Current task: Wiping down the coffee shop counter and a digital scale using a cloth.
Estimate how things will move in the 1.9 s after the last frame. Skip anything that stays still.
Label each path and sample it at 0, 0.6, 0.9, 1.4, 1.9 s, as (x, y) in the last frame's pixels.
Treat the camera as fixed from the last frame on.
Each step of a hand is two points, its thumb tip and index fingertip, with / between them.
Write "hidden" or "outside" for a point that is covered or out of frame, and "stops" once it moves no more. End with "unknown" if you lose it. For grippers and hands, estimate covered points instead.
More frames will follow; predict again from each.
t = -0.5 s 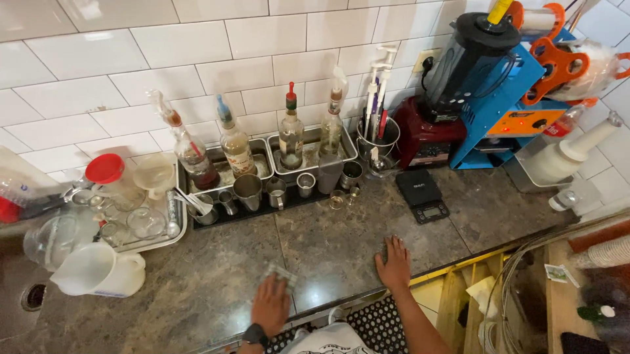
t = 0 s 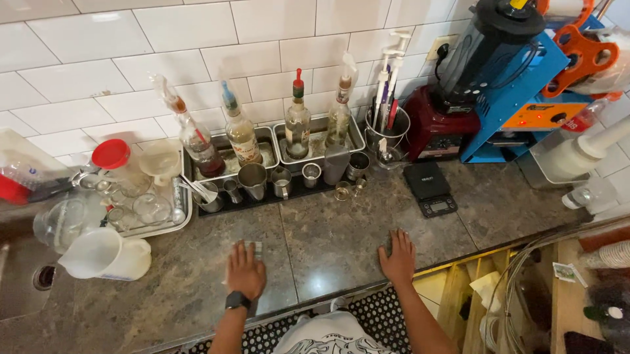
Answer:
small grey-green cloth: (247, 256) (259, 268) (227, 256) (254, 257) (256, 256)
left hand: (260, 263)/(250, 243) (272, 279)/(265, 256) (243, 260)/(229, 242) (269, 263)/(257, 242) (271, 262)/(260, 241)

